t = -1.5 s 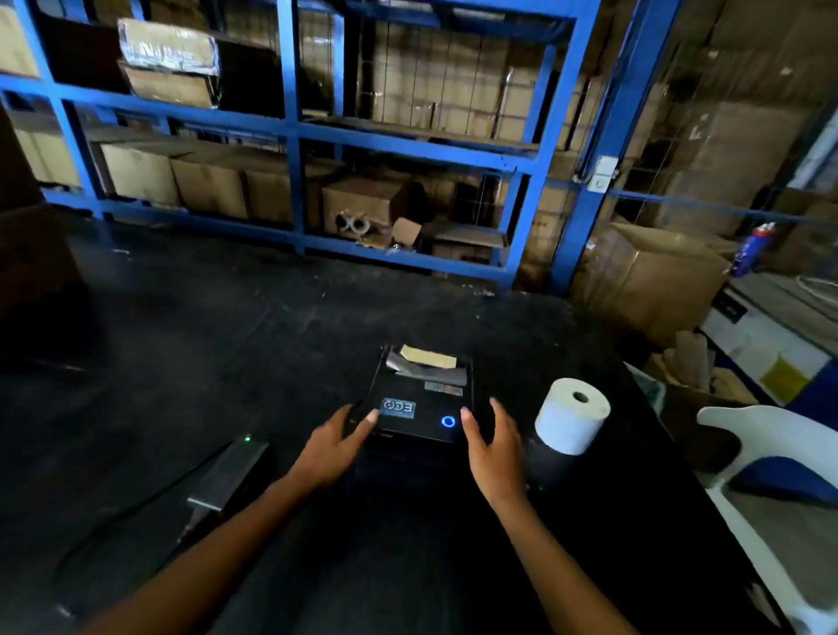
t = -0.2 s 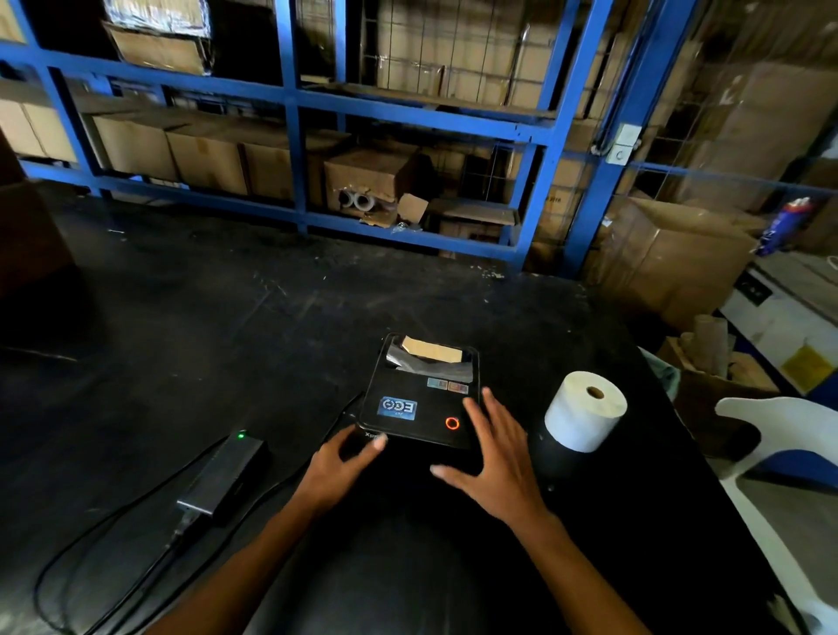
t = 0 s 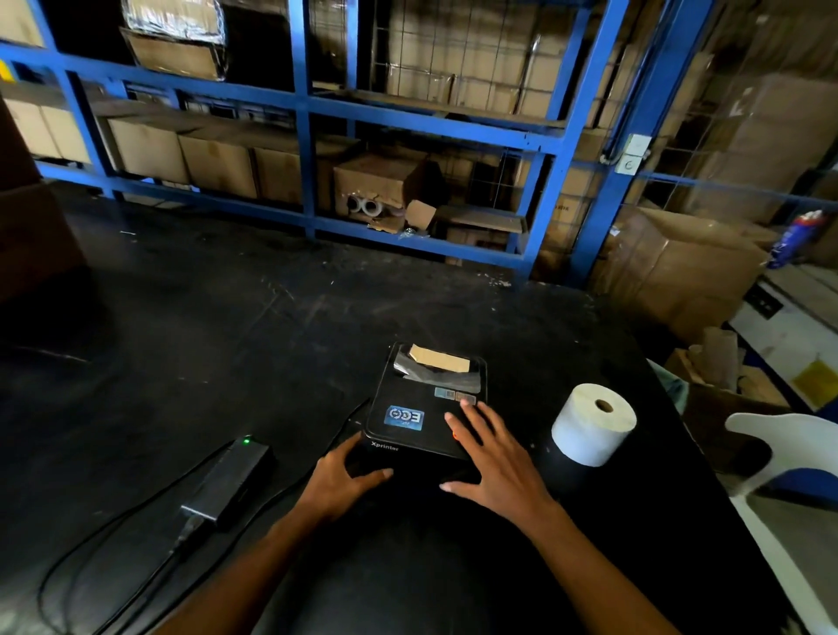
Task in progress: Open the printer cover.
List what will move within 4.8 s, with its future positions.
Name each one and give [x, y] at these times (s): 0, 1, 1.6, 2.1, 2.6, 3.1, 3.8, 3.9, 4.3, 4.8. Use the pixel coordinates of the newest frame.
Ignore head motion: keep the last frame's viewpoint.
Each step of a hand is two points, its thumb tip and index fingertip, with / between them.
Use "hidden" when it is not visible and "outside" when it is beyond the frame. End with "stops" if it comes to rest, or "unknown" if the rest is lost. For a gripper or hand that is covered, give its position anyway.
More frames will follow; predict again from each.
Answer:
right hand: [443, 489]/[450, 414] [448, 487]/[444, 426] [437, 487]/[434, 413] [436, 483]/[430, 417] [453, 487]/[446, 410] [458, 487]/[448, 420] [456, 486]/[452, 422] [457, 484]/[453, 420] [442, 481]/[421, 409] [442, 468]/[465, 448]

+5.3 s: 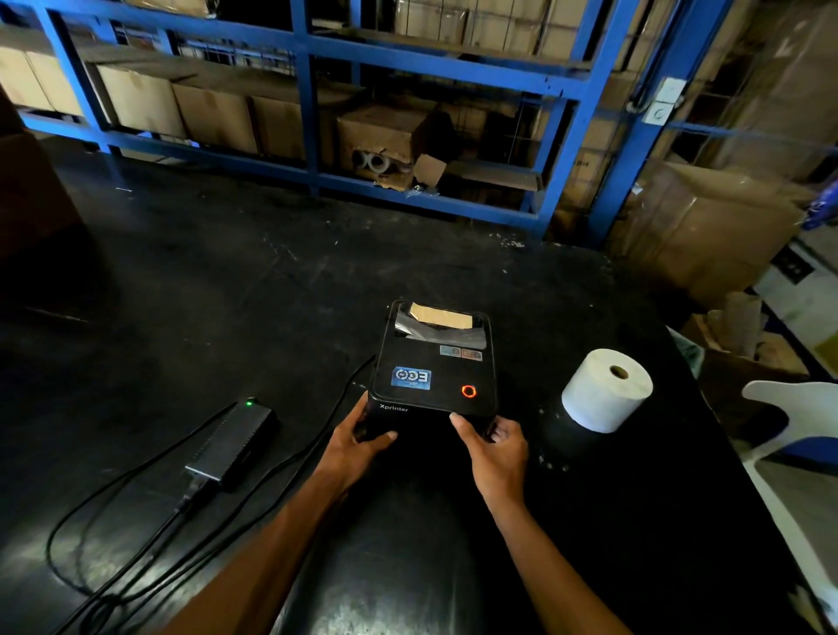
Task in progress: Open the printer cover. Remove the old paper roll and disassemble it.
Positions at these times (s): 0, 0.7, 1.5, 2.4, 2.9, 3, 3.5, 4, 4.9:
black label printer cover: [435, 359] [434, 356] [444, 286] [445, 272] stops
empty brown cardboard core: hidden hidden [434, 352] [434, 352] [433, 352] [435, 351] [443, 331] [515, 363] [656, 546]
black roll holder spindle: hidden hidden hidden hidden [440, 353] [442, 352] [450, 333] [528, 365] [661, 547]
black roll holder end plate: hidden hidden hidden hidden [396, 348] [397, 347] [406, 326] [476, 344] [576, 482]
left hand: [395, 438]/[373, 396] [393, 438]/[379, 397] [396, 435]/[373, 395] [395, 436]/[374, 396] [385, 358]/[394, 337] [395, 356]/[401, 340] [412, 331]/[403, 320] [480, 346]/[474, 343] [574, 497]/[582, 473]
right hand: [450, 416]/[478, 416] [461, 452]/[448, 375] [489, 313]/[495, 263] [487, 257]/[509, 241] [452, 372]/[475, 336] [454, 367]/[473, 341] [468, 333]/[478, 333] [551, 362]/[556, 352] [693, 531]/[690, 530]

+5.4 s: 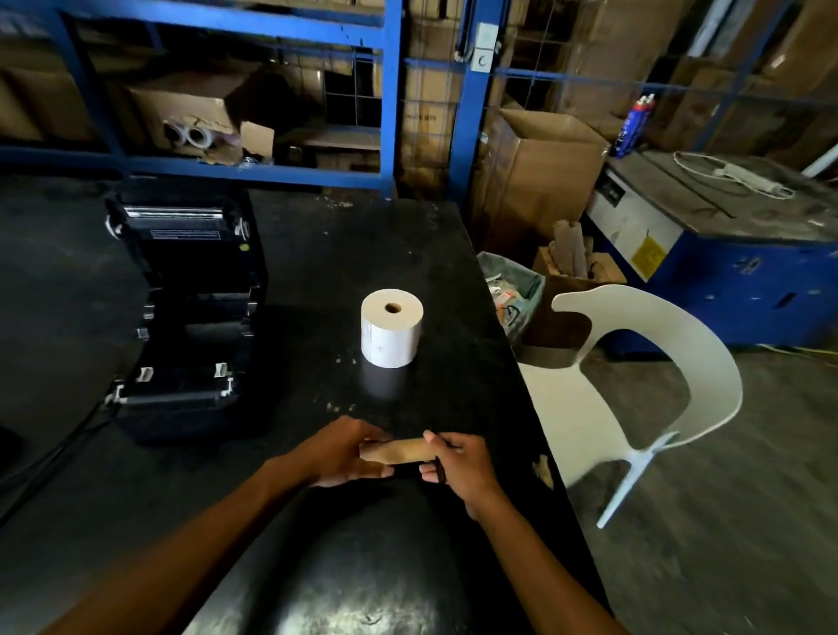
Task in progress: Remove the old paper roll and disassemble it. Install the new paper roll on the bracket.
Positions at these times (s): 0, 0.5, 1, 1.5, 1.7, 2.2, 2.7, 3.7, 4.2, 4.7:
empty brown cardboard core: [399, 452] [348, 424] [374, 444] stops
black roll holder spindle: [412, 453] [420, 461] [387, 476] stops
white paper roll: [392, 327] [392, 327] [392, 327] [389, 328] [387, 331] [388, 328] [369, 351] [368, 373] [358, 405] [347, 420]
small white sealing sticker: hidden hidden hidden hidden hidden hidden hidden hidden [427, 533] [434, 553]
left hand: [389, 465]/[393, 438] [333, 439]/[335, 411] [361, 455]/[366, 429] [358, 374]/[354, 360] [355, 355]/[365, 337] [352, 333]/[357, 335] [346, 327]/[360, 346] [356, 359]/[317, 363] [337, 394]/[327, 410] [322, 413]/[322, 419]
right hand: [426, 435]/[422, 441] [453, 432]/[452, 447] [426, 449]/[434, 459] [390, 344]/[407, 327] [364, 327]/[392, 308] [380, 305]/[398, 323] [382, 326]/[379, 345] [382, 393]/[382, 389] [440, 515]/[448, 528] [451, 527]/[462, 521]

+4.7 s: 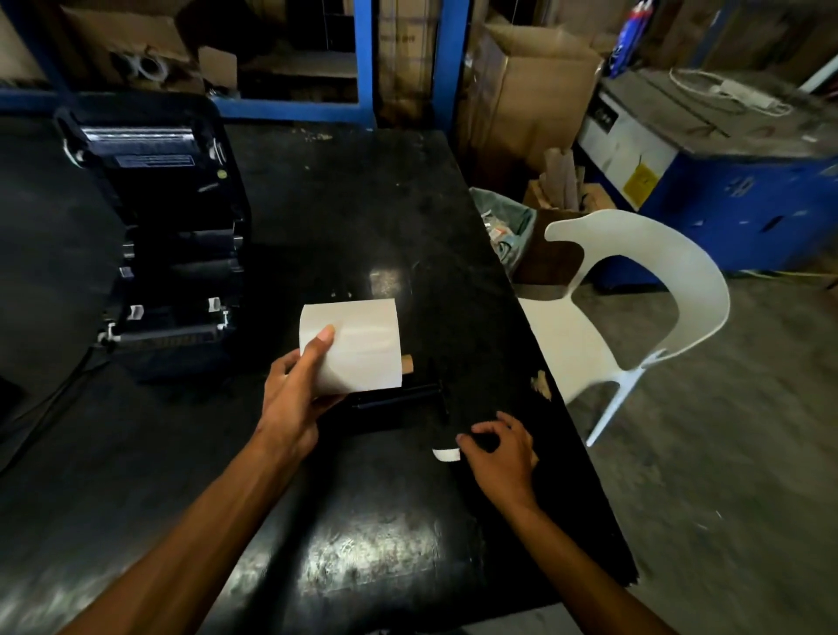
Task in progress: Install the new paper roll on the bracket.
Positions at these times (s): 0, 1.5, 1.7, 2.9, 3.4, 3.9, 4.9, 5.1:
black roll holder spindle: [397, 397] [407, 336] [396, 333] [379, 325] [329, 319] [368, 305] [396, 296] [392, 295]
white paper roll: [351, 346] [314, 345] [318, 344] [335, 337] [381, 321] [421, 309] [436, 310] [435, 308]
left hand: [328, 331]/[327, 344] [281, 336]/[295, 336] [292, 334]/[304, 327] [311, 325]/[320, 323] [367, 303]/[349, 303] [398, 292]/[389, 291] [347, 358]/[339, 343] [334, 353]/[333, 346]
right hand: [459, 438]/[470, 432] [445, 330]/[453, 327] [424, 325]/[436, 310] [381, 339]/[383, 308] [392, 290]/[395, 288] [428, 281]/[430, 292] [459, 288]/[450, 297] [456, 285]/[447, 295]

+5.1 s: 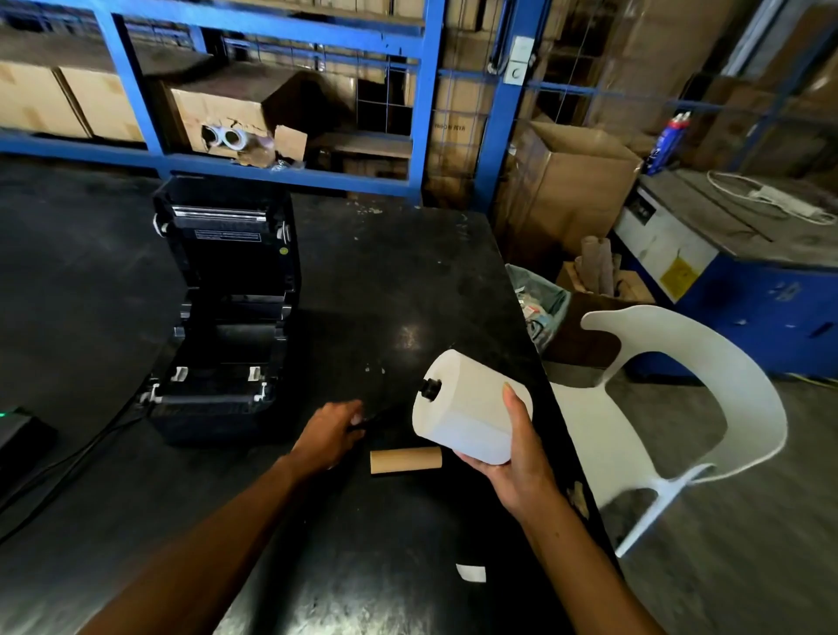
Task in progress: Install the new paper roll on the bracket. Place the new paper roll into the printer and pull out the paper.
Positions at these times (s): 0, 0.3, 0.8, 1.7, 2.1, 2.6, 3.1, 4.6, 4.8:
black roll holder spindle: [431, 389] [411, 387] [397, 382] [386, 374] [349, 370] hidden hidden [174, 304] [179, 307]
black roll holder end plate: [378, 418] [372, 385] [388, 375] [393, 367] [355, 365] [224, 339] [145, 302] [176, 295] [180, 300]
white paper roll: [473, 407] [455, 401] [445, 396] [443, 393] [409, 380] [289, 344] [211, 311] [225, 300] [227, 305]
left hand: [362, 434]/[361, 427] [371, 399]/[368, 382] [382, 407]/[377, 372] [382, 416]/[381, 370] [340, 400]/[352, 373] [230, 327]/[232, 328] [169, 295]/[180, 291] [196, 320]/[196, 271] [200, 328]/[204, 279]
right hand: [498, 389]/[486, 395] [481, 382]/[468, 385] [466, 374]/[456, 381] [464, 366]/[453, 371] [427, 354]/[423, 357] [305, 313]/[311, 319] [214, 283]/[227, 285] [234, 342]/[249, 263] [237, 345]/[251, 268]

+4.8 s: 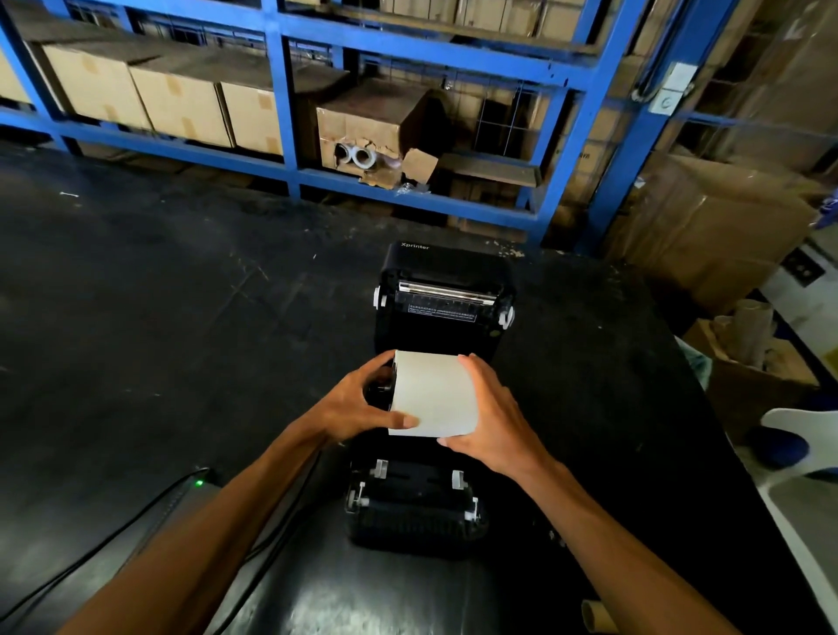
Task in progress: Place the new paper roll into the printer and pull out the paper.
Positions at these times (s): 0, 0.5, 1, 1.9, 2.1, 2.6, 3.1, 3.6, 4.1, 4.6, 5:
white paper roll: [435, 394] [430, 398] [428, 403] [425, 408] [424, 409] [424, 411] [425, 410] [426, 411] stops
left hand: [415, 426]/[404, 354] [409, 429]/[400, 355] [403, 433]/[395, 363] [402, 438]/[395, 366] [403, 436]/[394, 365] [400, 434]/[385, 377] [402, 430]/[374, 392] [392, 424]/[381, 423] [387, 432]/[378, 419] [387, 440]/[377, 423] [381, 444]/[371, 429]
right hand: [441, 442]/[462, 353] [436, 446]/[455, 363] [436, 449]/[448, 369] [424, 455]/[450, 378] [427, 453]/[451, 372] [467, 437]/[466, 436] [452, 434]/[459, 442] [451, 437]/[458, 435] [458, 437]/[464, 431] [451, 455]/[457, 440] [453, 451]/[467, 437]

